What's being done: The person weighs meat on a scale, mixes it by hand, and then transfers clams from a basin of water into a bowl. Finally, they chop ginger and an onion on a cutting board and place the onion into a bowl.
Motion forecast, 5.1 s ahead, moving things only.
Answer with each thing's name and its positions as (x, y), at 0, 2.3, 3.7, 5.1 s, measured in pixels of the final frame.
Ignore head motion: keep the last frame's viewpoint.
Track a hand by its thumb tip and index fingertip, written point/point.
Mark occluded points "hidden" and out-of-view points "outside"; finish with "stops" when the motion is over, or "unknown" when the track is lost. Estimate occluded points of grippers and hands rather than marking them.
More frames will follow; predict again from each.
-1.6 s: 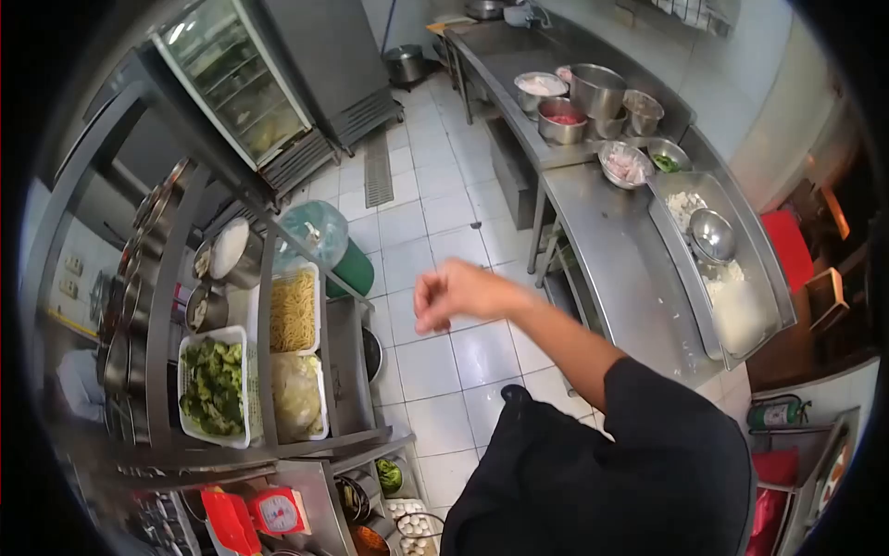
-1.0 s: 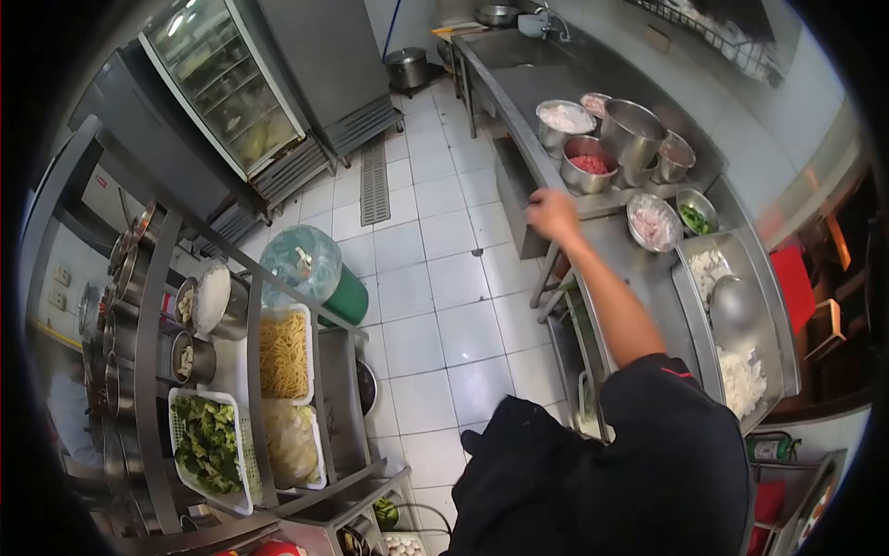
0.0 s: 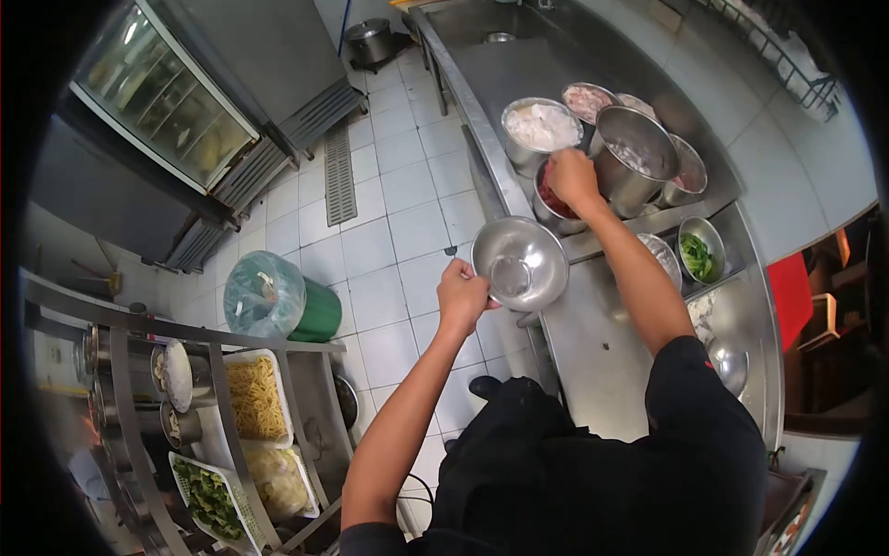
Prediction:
steel mixing bowl: (520, 264) outside outside outside
portion of raw red meat: (554, 181) outside outside outside
left hand: (484, 282)/(470, 280) outside outside outside
right hand: (554, 168)/(554, 167) (528, 178)/(522, 171) outside (204, 370)/(200, 356)

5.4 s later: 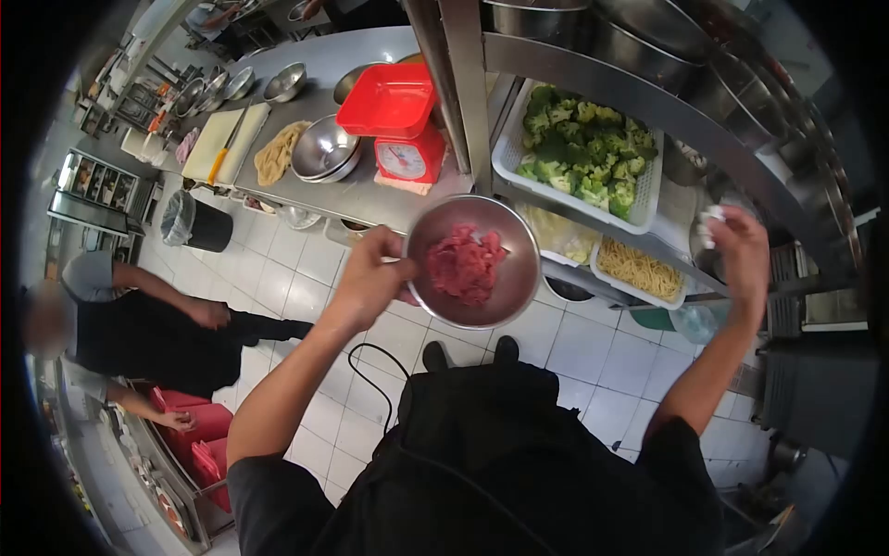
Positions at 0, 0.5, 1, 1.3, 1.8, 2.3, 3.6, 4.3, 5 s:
steel mixing bowl: (472, 261) (386, 263) (285, 224) (206, 224) (168, 222) (157, 194) (206, 61) (217, 68) (217, 68)
portion of raw red meat: (465, 264) (377, 267) (292, 240) (194, 229) (168, 232) (145, 198) (216, 58) hidden hidden
left hand: (416, 264)/(407, 252) (347, 259)/(343, 248) (261, 239)/(258, 229) (195, 245)/(191, 247) (162, 242)/(159, 243) (149, 209)/(146, 211) (141, 209)/(142, 211) (186, 151)/(187, 148) (189, 148)/(191, 144)
right hand: (712, 219)/(709, 209) (388, 267)/(374, 244) (291, 235)/(283, 227) (193, 211)/(185, 213) (168, 226)/(165, 224) (144, 191)/(143, 191) (215, 56)/(216, 57) (174, 117)/(176, 116) (161, 165)/(163, 161)

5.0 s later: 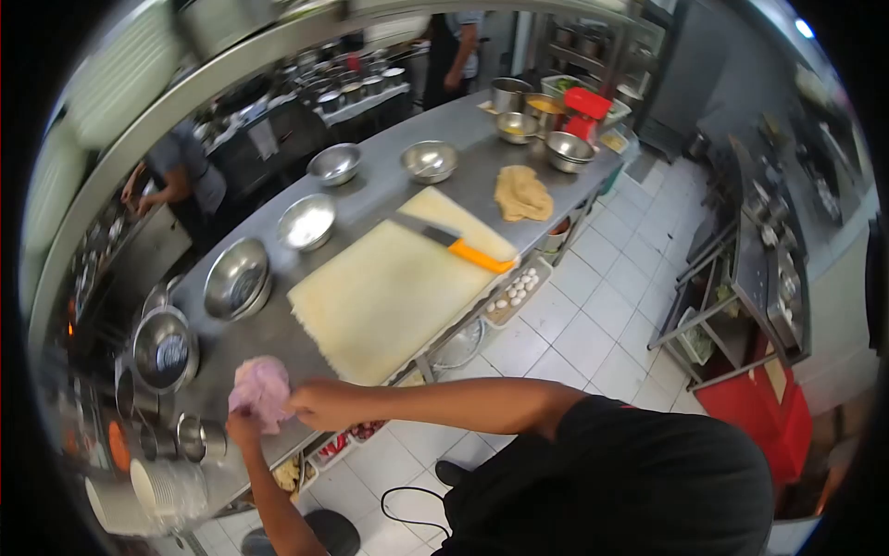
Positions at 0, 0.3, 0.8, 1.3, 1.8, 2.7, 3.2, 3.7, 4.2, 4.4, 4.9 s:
pink cloth: (261, 392) (281, 389) (277, 383) (277, 383) (277, 383) hidden hidden hidden hidden hidden hidden
steel mixing bowl: (568, 147) (568, 147) (568, 147) (564, 150) (586, 130) (641, 220) (625, 248) (595, 260) stops
large steel basin: hidden hidden (584, 208) (584, 208) (584, 208) (584, 208) (584, 208) (582, 211) (584, 226) (586, 240) (586, 240)
bunch of clams: hidden hidden hidden hidden hidden hidden hidden hidden (612, 210) (612, 210) (600, 226)
left hand: (253, 412)/(246, 407) (277, 334)/(268, 334) (566, 144)/(552, 136) (543, 134)/(538, 133) (576, 138)/(579, 137) (656, 225)/(660, 225) (638, 250)/(640, 252) (605, 264)/(607, 266) stops
right hand: (304, 417)/(292, 412) (600, 310)/(594, 298) (664, 264)/(662, 262) (682, 278)/(682, 279) (680, 199)/(677, 198) (629, 189)/(622, 189) (606, 216)/(600, 213) (586, 225)/(576, 224) (585, 250)/(574, 247) (584, 244)/(567, 233) (573, 256)/(560, 254)

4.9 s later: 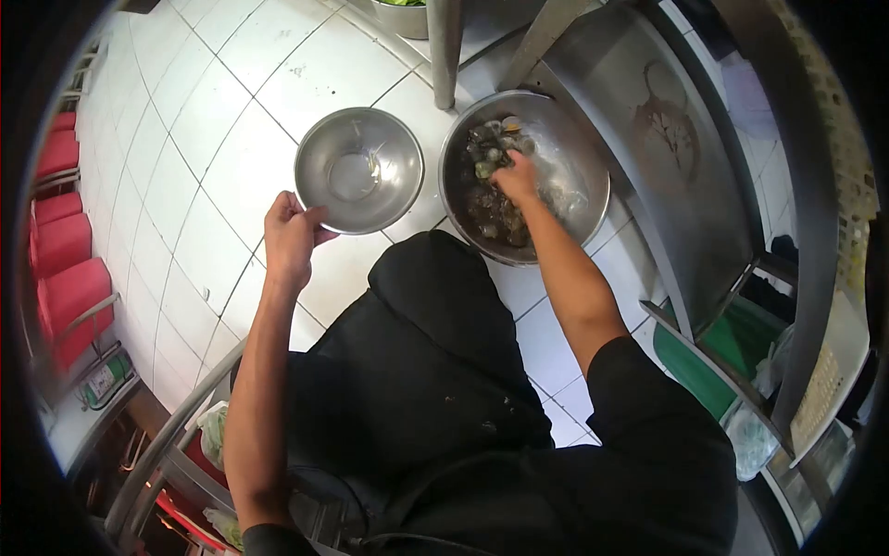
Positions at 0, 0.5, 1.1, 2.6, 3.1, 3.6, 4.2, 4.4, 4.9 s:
steel mixing bowl: (358, 171) (439, 160) (347, 188) (345, 183) (406, 150) (339, 177) (412, 148) (425, 141) (372, 160)
bunch of clams: (497, 174) (459, 175) (351, 193) (342, 187) (418, 164) (349, 177) (352, 186) (264, 265) (336, 188)
left hand: (322, 211)/(308, 216) (396, 183)/(382, 184) (306, 223)/(289, 225) (301, 220)/(288, 221) (362, 181)/(346, 180) (297, 217)/(283, 217) (365, 174)/(352, 170) (379, 170)/(371, 169) (331, 197)/(319, 196)
right hand: (488, 176)/(503, 149) (430, 173)/(439, 128) (457, 181)/(477, 147) (491, 197)/(487, 181) (415, 142)/(429, 98) (488, 224)/(454, 176) (492, 153)/(494, 131) (403, 151)/(408, 115) (486, 218)/(502, 164)

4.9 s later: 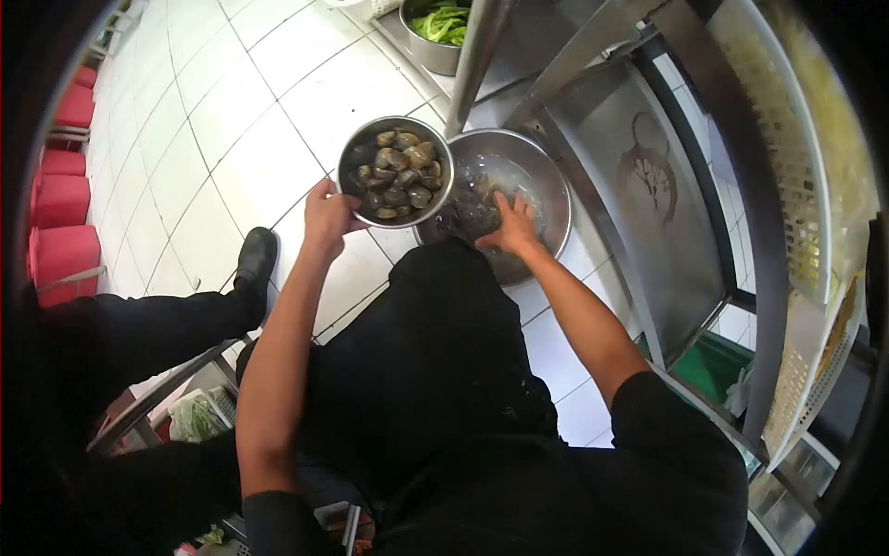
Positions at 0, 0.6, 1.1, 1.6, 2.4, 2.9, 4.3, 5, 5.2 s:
steel mixing bowl: (396, 172) (370, 189) (391, 180) (371, 183) (379, 184) (384, 173) (390, 171) (391, 172) (398, 174)
bunch of clams: (396, 175) (371, 190) (391, 182) (370, 185) (373, 187) (375, 179) (390, 172) (390, 175) (394, 178)
left hand: (354, 200)/(344, 196) (333, 220)/(320, 219) (355, 208)/(341, 205) (336, 215)/(326, 213) (343, 208)/(331, 207) (350, 201)/(339, 198) (354, 204)/(344, 203) (357, 205)/(343, 204) (366, 203)/(353, 201)
right hand: (482, 242)/(500, 195) (462, 217)/(462, 203) (388, 169)/(401, 126) (465, 238)/(456, 203) (396, 173)/(399, 146) (399, 158)/(376, 127) (496, 228)/(515, 196) (470, 178)/(468, 160) (418, 143)/(427, 117)

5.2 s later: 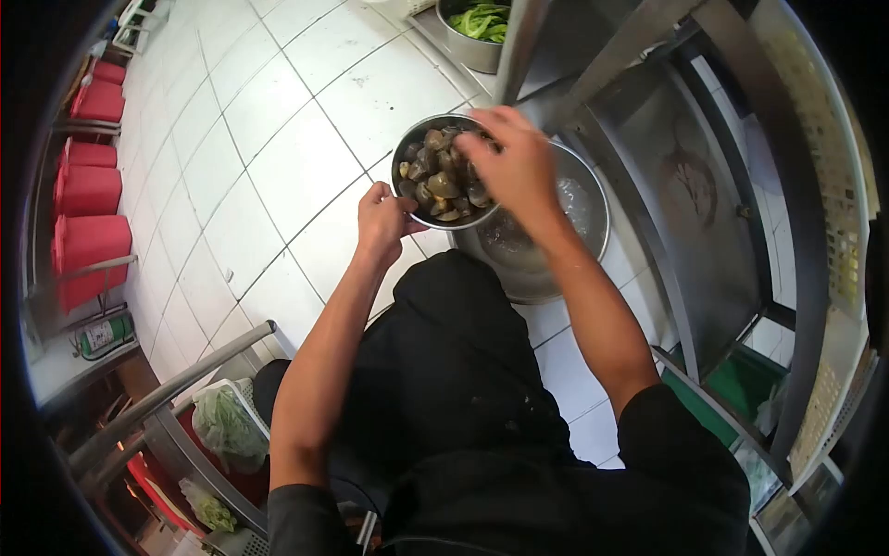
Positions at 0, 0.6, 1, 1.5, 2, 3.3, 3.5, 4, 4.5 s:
steel mixing bowl: (447, 171) (427, 171) (434, 171) (461, 169) (475, 165) (455, 153) stops
bunch of clams: (443, 175) (426, 171) (433, 172) (451, 171) (472, 166) (451, 155) stops
left hand: (413, 199)/(400, 197) (388, 203)/(376, 201) (395, 201)/(382, 199) (423, 197)/(406, 199) (434, 194)/(430, 183) (409, 185)/(407, 176) (411, 186)/(410, 175) (412, 183)/(409, 174) (404, 193)/(404, 177)
right hand: (470, 139)/(479, 114) (528, 254)/(529, 229) (517, 192)/(521, 170) (485, 155)/(468, 122) (534, 152)/(535, 129) (547, 219)/(547, 204) (513, 252)/(511, 243) (540, 152)/(560, 130) (637, 232)/(638, 222)

